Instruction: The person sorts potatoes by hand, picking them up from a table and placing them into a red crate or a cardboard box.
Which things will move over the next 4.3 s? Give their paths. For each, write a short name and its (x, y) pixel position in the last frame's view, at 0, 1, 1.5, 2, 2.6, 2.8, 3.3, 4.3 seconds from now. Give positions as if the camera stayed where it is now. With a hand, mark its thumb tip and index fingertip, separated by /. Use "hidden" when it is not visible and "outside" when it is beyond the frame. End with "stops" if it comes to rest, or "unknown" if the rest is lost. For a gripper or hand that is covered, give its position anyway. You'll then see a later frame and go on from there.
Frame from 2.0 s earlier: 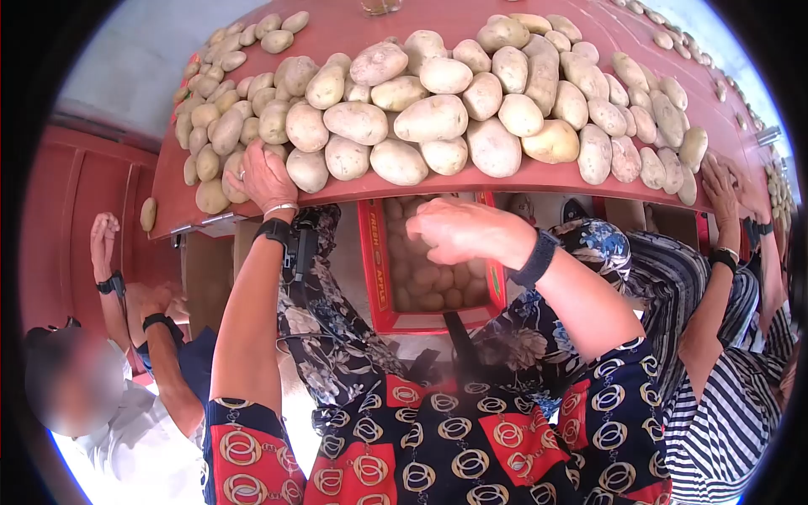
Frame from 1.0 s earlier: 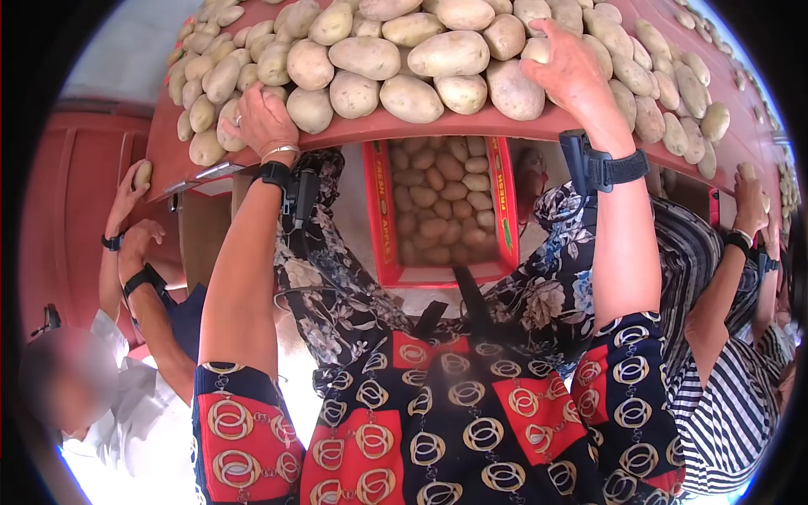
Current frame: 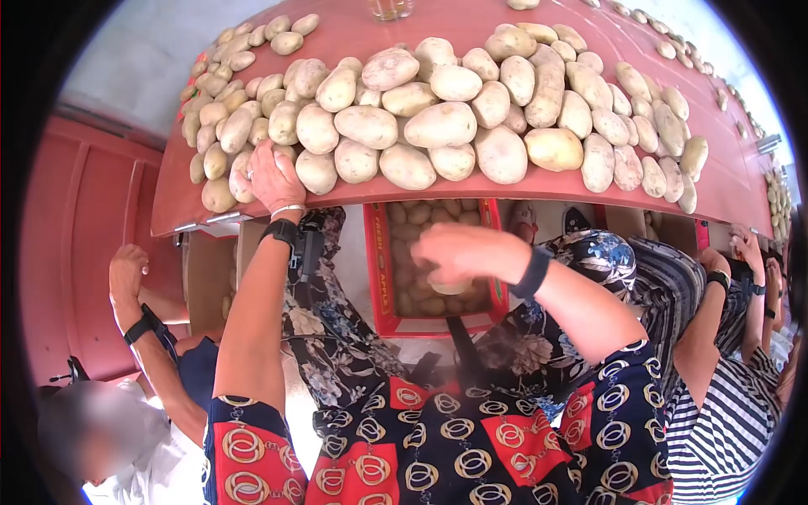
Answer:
smooth pale oval potato: (454, 82) (450, 76) (444, 129) (395, 224) hidden hidden hidden hidden
large pale potato: (441, 125) (441, 125) (441, 125) (441, 125) (429, 130) (429, 129) (452, 125) (461, 107)
right hand: (439, 277)/(434, 268) (438, 88)/(451, 56) (427, 114)/(409, 101) (401, 264)/(396, 250) (419, 148)/(414, 109) (432, 144)/(418, 110) (441, 106)/(422, 87) (469, 114)/(470, 84)

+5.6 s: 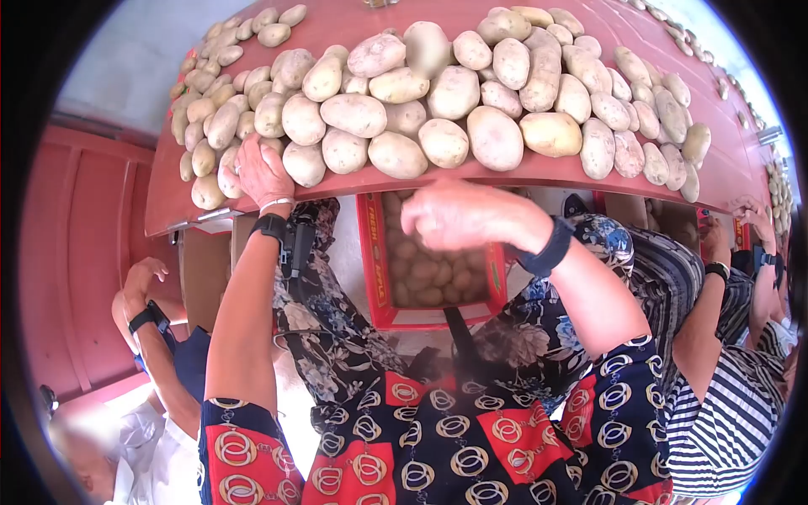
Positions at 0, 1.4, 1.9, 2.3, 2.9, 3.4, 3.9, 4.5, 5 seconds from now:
pale oblong potato: (511, 63) (510, 53) (393, 195) hidden hidden hidden hidden hidden hidden
small beige potato: (472, 50) (472, 50) (472, 50) (472, 50) (472, 50) (472, 50) (392, 138) hidden hidden
right hand: (429, 234)/(415, 230) (506, 51)/(506, 25) (399, 224)/(371, 185) (406, 243)/(395, 225) (454, 51)/(458, 12) (453, 57)/(455, 30) (386, 153)/(375, 139) (388, 204)/(381, 189) (378, 61)/(373, 19)

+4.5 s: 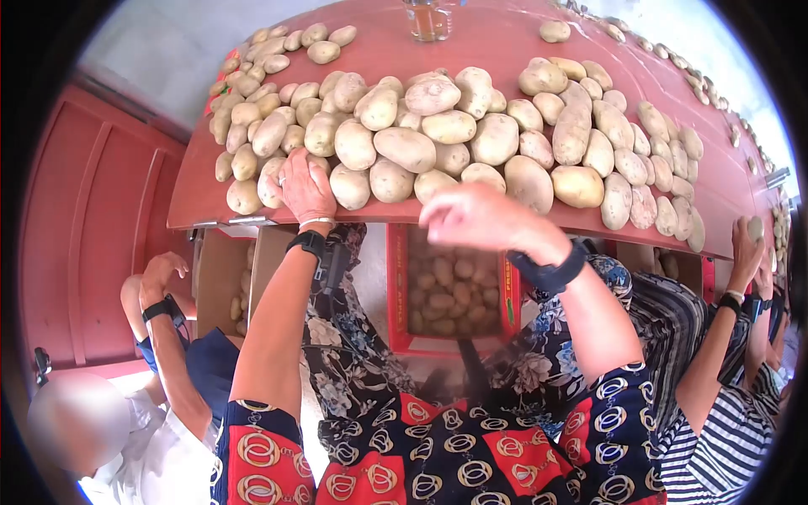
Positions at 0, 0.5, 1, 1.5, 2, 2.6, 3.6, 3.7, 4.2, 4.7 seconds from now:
rough pink potato: (432, 95) (432, 95) (436, 94) (422, 224) (409, 252) hidden hidden hidden hidden hidden
yellowish oblong potato: (448, 126) (448, 126) (448, 126) (448, 126) (448, 126) (440, 126) (421, 275) (429, 290) hidden hidden
right hand: (434, 237)/(427, 222) (439, 103)/(439, 62) (436, 111)/(431, 79) (407, 203)/(394, 200) (405, 259)/(410, 237) (448, 139)/(433, 110) (424, 297)/(405, 274) (436, 309)/(420, 289) (431, 206)/(421, 198) (467, 116)/(468, 75)

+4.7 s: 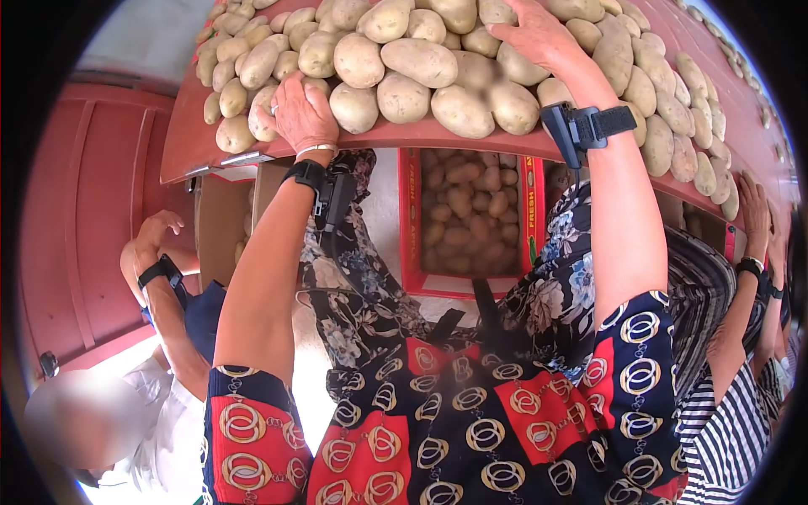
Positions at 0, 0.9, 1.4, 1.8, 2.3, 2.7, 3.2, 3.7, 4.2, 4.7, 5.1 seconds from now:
pale lumpy potato: (499, 13) (553, 17) (446, 204) (464, 202) hidden hidden hidden hidden hidden hidden hidden
long beige potato: (419, 62) (419, 62) (419, 62) (419, 62) (419, 62) (414, 59) (436, 33) (453, 218) hidden hidden hidden
right hand: (493, 30)/outside outside (463, 234)/(430, 190) (473, 210)/(464, 196) (435, 79)/(437, 51) (423, 84)/(430, 49) (437, 40)/(429, 15) (460, 223)/(447, 201) (437, 132)/(448, 131) (407, 39)/(373, 2) (400, 39)/(383, 21)

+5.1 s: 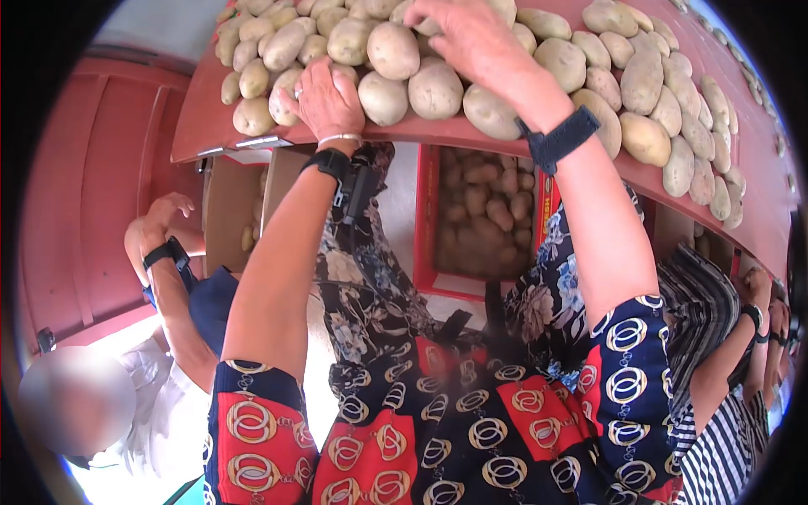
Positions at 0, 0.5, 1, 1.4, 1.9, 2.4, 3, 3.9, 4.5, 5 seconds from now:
yellowish oval potato: (420, 19) (480, 33) (473, 208) hidden hidden hidden hidden hidden hidden hidden
small round potato: (459, 26) (459, 26) (459, 26) (459, 26) (459, 26) (459, 26) (459, 26) (616, 40) (628, 50) (628, 50)
pale tapered potato: (491, 8) (491, 8) (491, 8) (491, 8) (491, 8) (491, 8) (491, 8) (491, 8) (509, 11) (524, 15)
left hand: (339, 72)/(330, 58) (337, 72)/(330, 57) (338, 74)/(328, 57) (339, 73)/(328, 57) (341, 73)/(328, 58) (341, 73)/(322, 56) (449, 35)/outside (629, 60)/(611, 15) (554, 14)/outside (530, 27)/outside
right hand: (438, 34)/(422, 15) outside (471, 168)/(468, 153) (639, 79)/(659, 55) (625, 91)/(652, 63) (628, 90)/(649, 57) (631, 94)/(654, 67) (637, 92)/(657, 66) stops

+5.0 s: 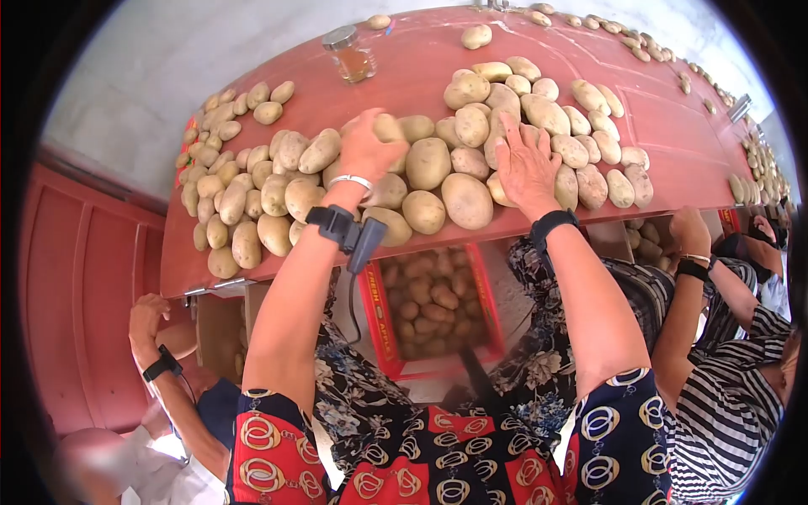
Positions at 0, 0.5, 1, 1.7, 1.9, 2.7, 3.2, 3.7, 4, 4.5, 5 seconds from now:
large pale potato: (428, 163) (428, 163) (428, 163) (428, 163) (428, 163) (428, 163) (428, 163) (428, 163) (428, 163) (447, 171) (443, 179)
pale tapered potato: (388, 133) (433, 140) (483, 152) (478, 161) stops
slender pale potato: (319, 150) (319, 150) (319, 150) hidden hidden (444, 123) (442, 130) stops
left hand: (394, 142)/(374, 110) (489, 166)/(459, 122) (491, 159)/(469, 136) (353, 142)/(339, 114) (333, 155)/(326, 126) (445, 120)/(433, 108) (343, 168)/(322, 129) (323, 208)/(313, 168) (327, 195)/(311, 156) (451, 197)/(443, 137) (421, 216)/(412, 186)
right hand: (497, 145)/(506, 115) (487, 143)/(506, 116) (490, 139)/(507, 116) (480, 153)/(507, 115) (478, 153)/(509, 116) unknown

